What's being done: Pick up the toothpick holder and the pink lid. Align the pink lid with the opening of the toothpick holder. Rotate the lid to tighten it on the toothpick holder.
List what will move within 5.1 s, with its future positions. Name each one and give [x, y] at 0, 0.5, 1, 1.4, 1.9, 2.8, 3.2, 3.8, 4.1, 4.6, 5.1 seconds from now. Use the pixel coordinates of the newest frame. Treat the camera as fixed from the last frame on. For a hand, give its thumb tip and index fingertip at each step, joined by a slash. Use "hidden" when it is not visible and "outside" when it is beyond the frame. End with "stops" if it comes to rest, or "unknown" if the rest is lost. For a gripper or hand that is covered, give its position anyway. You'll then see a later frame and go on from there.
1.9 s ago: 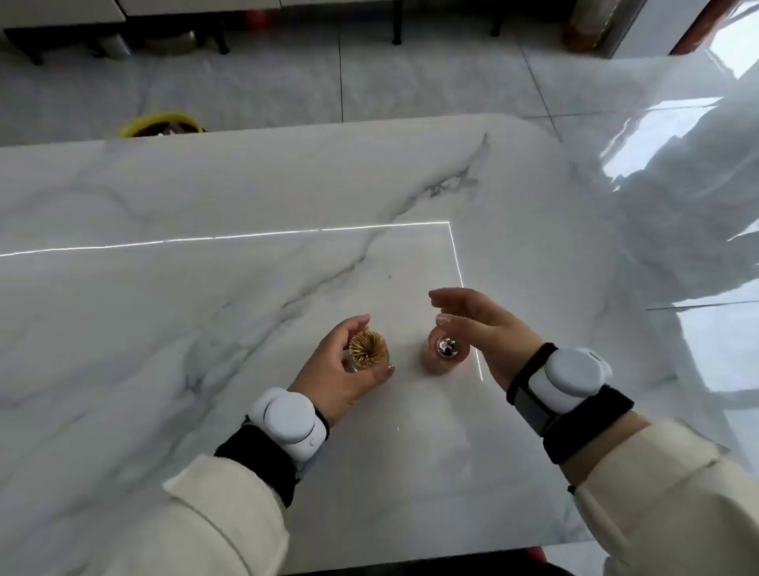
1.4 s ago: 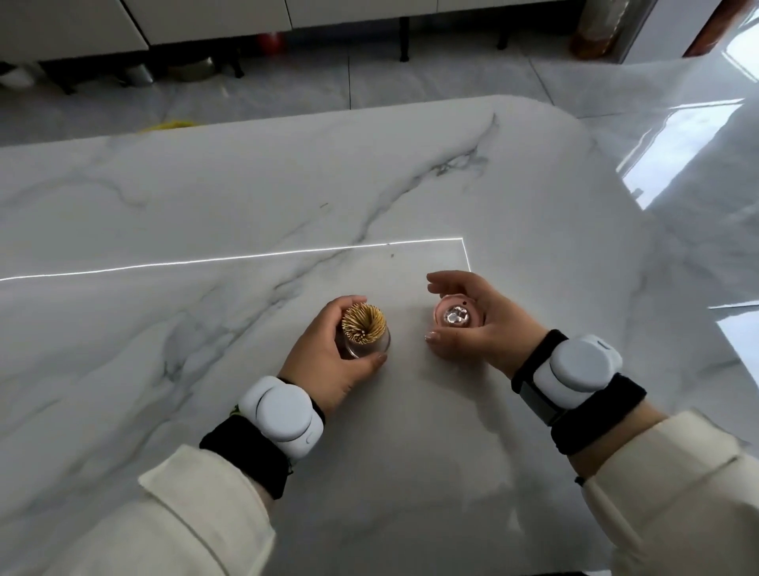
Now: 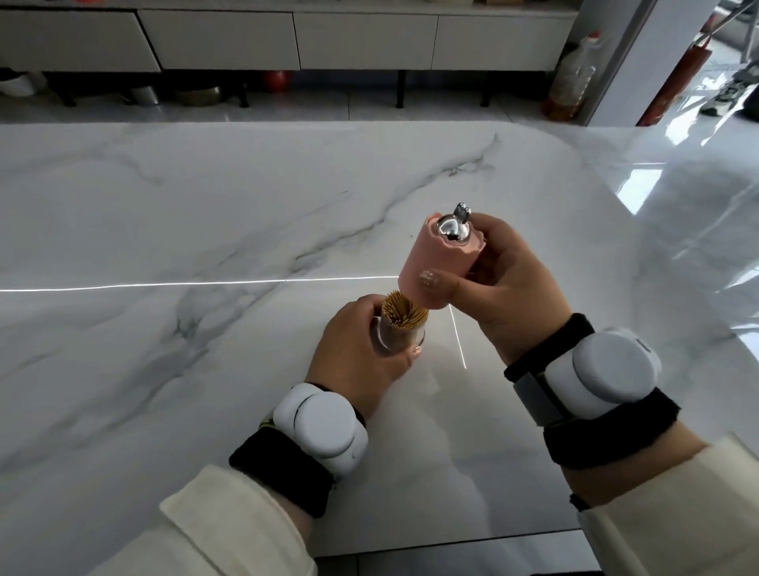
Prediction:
pink lid with silver knob: [441, 258] [421, 270] [421, 279] [420, 278] [413, 268] [414, 293] [414, 302] [413, 309] stops
clear toothpick holder with toothpicks: [401, 323] [402, 331] [404, 333] [403, 332] [405, 328] [401, 334] [401, 338] [396, 339] [400, 345] stops
left hand: [424, 344]/[408, 310] [424, 342]/[405, 309] [425, 342]/[408, 311] [426, 341]/[406, 311] [425, 341]/[408, 309] [427, 340]/[409, 314] [427, 342]/[410, 313] [424, 352]/[408, 312] [418, 357]/[399, 294] stops
right hand: [422, 284]/[444, 227] [405, 297]/[417, 239] [405, 308]/[416, 243] [402, 305]/[420, 244] [399, 271]/[405, 224] [399, 312]/[419, 254] [398, 318]/[405, 251] [387, 330]/[406, 272] [398, 335]/[389, 255] [399, 321]/[399, 266] [410, 339]/[397, 266]

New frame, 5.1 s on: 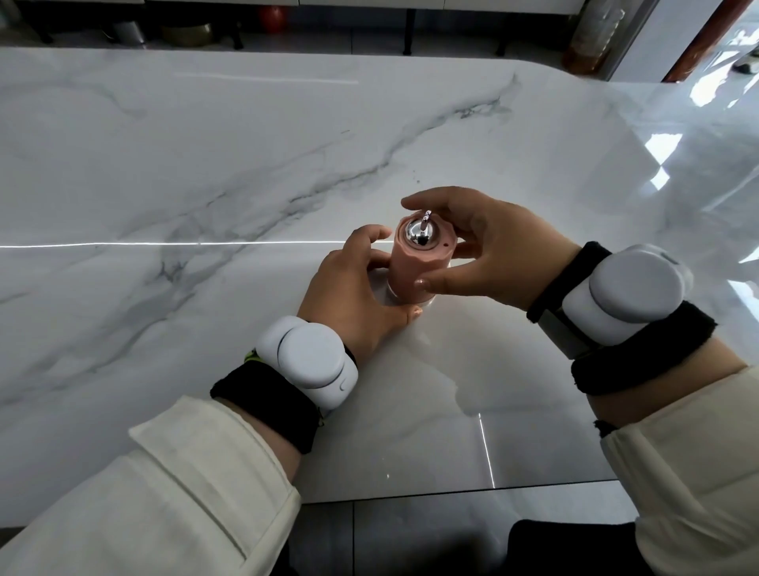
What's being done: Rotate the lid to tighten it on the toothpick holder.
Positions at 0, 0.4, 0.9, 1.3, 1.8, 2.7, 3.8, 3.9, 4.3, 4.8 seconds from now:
right hand: [414, 284]/[402, 203] [411, 280]/[413, 219] [401, 294]/[408, 208] [419, 291]/[411, 221] [397, 281]/[432, 222] [420, 292]/[428, 235] [426, 288]/[421, 225] [423, 287]/[424, 224] [419, 292]/[418, 209] [429, 291]/[418, 227]

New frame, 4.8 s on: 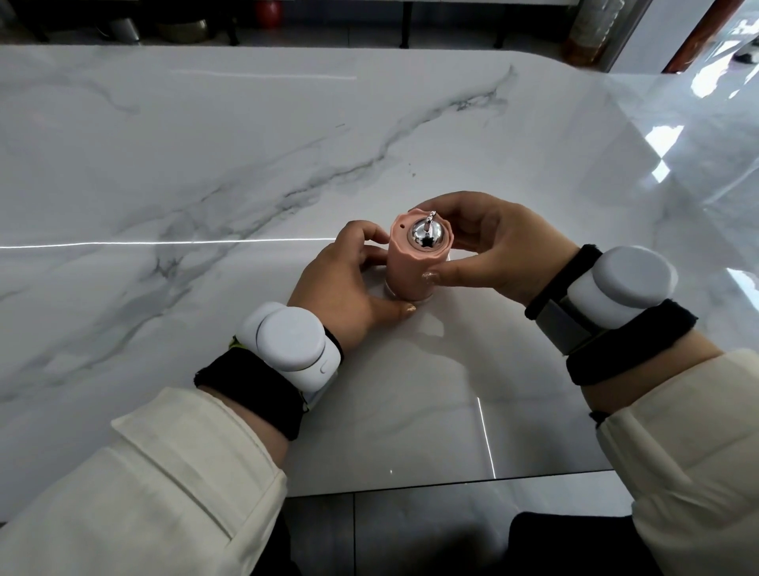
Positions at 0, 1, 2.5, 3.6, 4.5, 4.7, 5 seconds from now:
right hand: [424, 283]/[413, 219] [426, 281]/[401, 210] [413, 285]/[420, 224] [418, 289]/[420, 226] [409, 291]/[415, 225] [399, 293]/[414, 225] [416, 296]/[398, 210]

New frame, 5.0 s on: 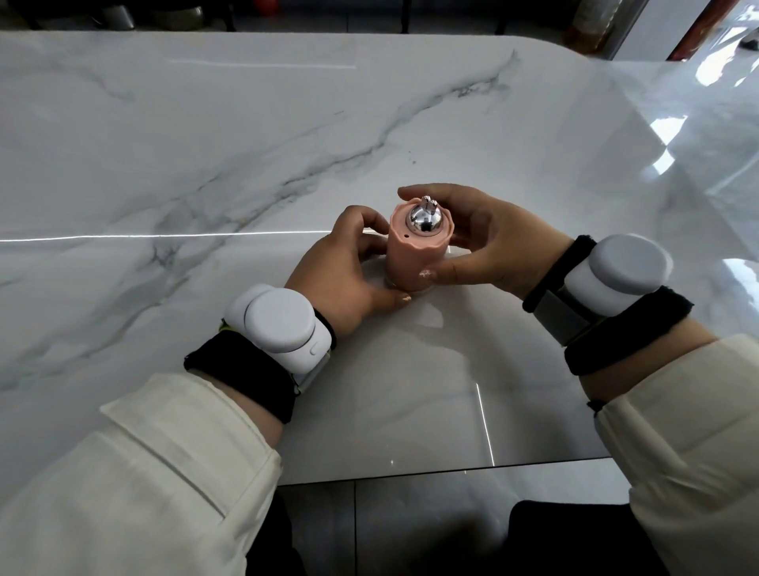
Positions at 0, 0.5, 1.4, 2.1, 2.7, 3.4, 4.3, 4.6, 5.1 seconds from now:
left hand: [408, 300]/[385, 235] [421, 302]/[388, 238] [418, 305]/[385, 244] [414, 305]/[385, 242] [432, 300]/[385, 252] [426, 298]/[381, 248] [425, 303]/[379, 246] [428, 296]/[378, 245] [422, 294]/[379, 249]
right hand: [415, 283]/[397, 197] [413, 281]/[416, 214] [415, 288]/[419, 221] [421, 277]/[398, 194] [393, 266]/[432, 208] [408, 277]/[419, 215] [411, 283]/[408, 220] [403, 279]/[416, 223] [402, 276]/[423, 220]

